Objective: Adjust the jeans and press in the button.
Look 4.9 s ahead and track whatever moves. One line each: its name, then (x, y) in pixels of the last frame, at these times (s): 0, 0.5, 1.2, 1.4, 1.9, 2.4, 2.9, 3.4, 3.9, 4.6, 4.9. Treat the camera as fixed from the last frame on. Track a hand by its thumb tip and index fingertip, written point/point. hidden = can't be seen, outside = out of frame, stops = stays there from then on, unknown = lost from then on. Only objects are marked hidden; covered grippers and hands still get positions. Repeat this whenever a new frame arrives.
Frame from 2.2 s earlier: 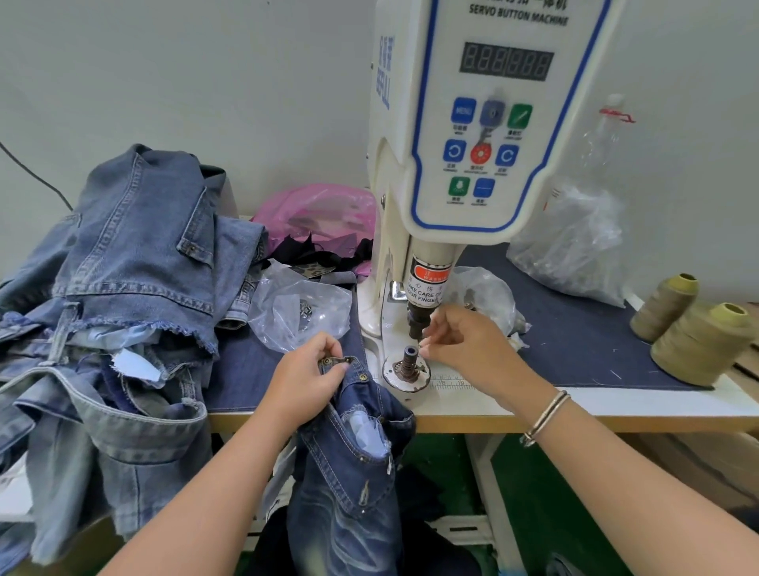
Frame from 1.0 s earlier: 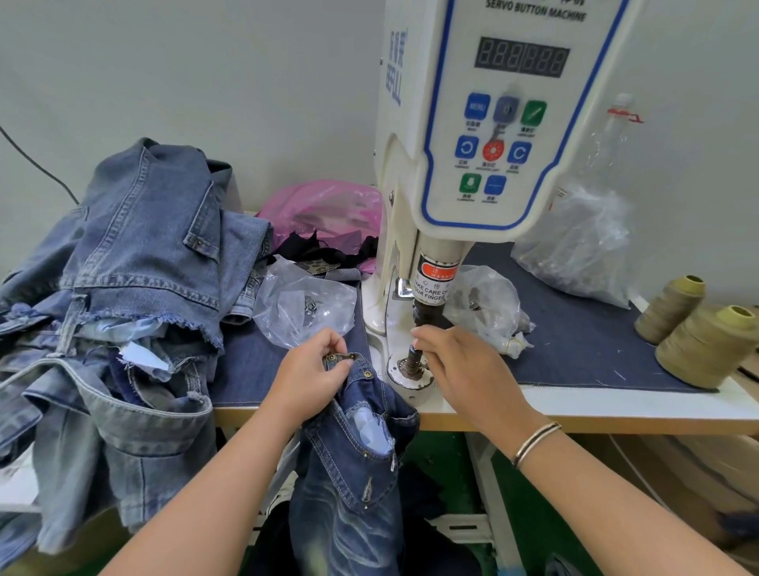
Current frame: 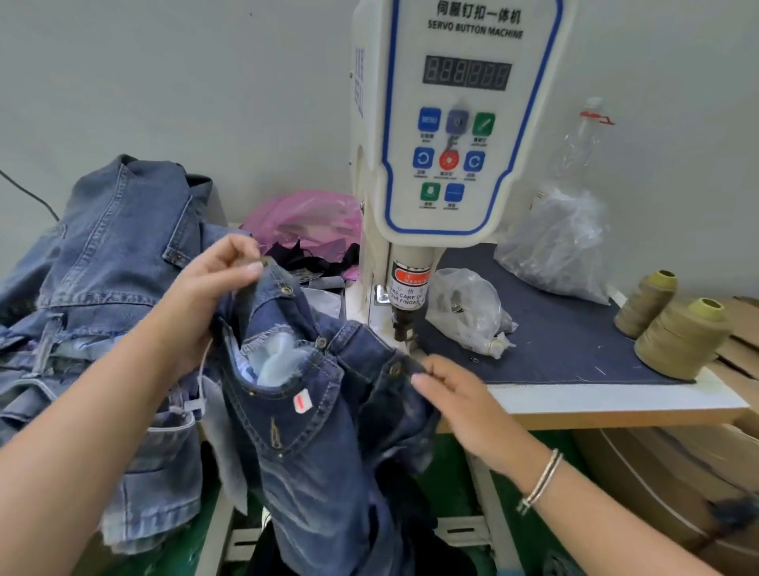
dark blue jeans: (318, 428) (341, 460) (361, 447) (371, 442) (374, 459) (367, 464) (347, 472) (353, 479) (363, 461) (374, 464) (375, 454)
left hand: (273, 279)/(265, 264) (357, 350)/(359, 352) (293, 360)/(310, 348) (352, 342)/(360, 314) (381, 337)/(400, 334) (364, 358)/(379, 347) (332, 386)/(336, 352) (404, 387)/(405, 395) (358, 367)/(356, 342) (367, 358)/(363, 346) (367, 336)/(374, 364)
right hand: (406, 376)/(404, 395) (404, 345)/(388, 318) (436, 320)/(436, 285) (433, 303)/(437, 295) (434, 406)/(418, 401) (428, 429)/(410, 415) (419, 375)/(413, 388) (405, 352)/(394, 372) (421, 323)/(406, 332) (434, 330)/(414, 334) (451, 332)/(429, 343)

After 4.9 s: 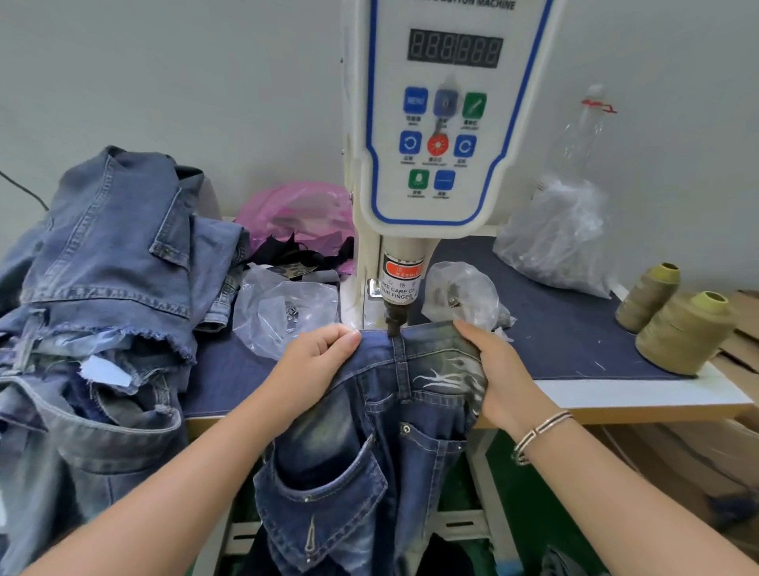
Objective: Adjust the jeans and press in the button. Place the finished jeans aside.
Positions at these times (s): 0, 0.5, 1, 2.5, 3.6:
dark blue jeans: (368, 451) (376, 443) (376, 442) (373, 459) (528, 440)
left hand: (360, 331)/(366, 360) (347, 328)/(346, 349) (354, 325)/(357, 344) (387, 363)/(370, 381) (320, 382)/(298, 402)
right hand: (446, 326)/(424, 338) (433, 320)/(427, 324) (437, 323)/(427, 324) (427, 366)/(413, 367) (734, 216)/(700, 227)

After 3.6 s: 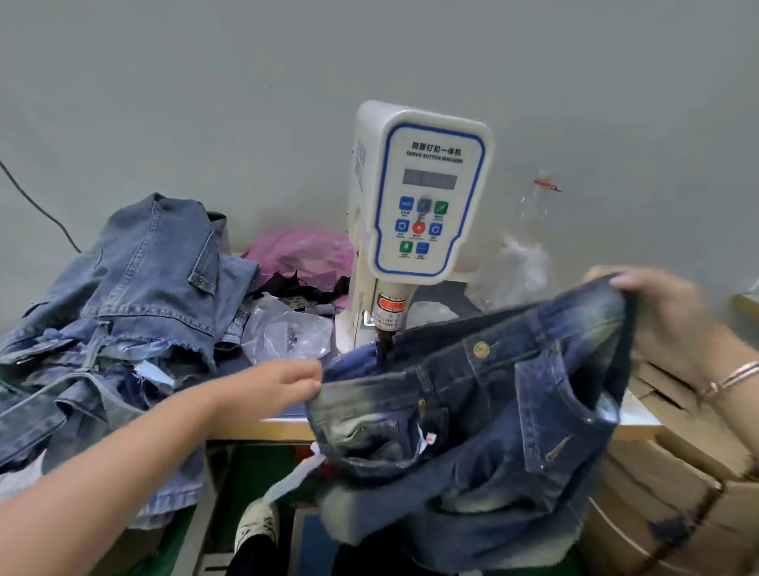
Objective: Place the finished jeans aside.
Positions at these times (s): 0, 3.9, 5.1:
dark blue jeans: (474, 428) (260, 315) (254, 359)
left hand: (323, 387)/(307, 401) (200, 312)/(215, 273) (200, 312)/(216, 312)
right hand: (602, 280)/(582, 286) (197, 9)/(190, 33) (299, 253)/(300, 252)

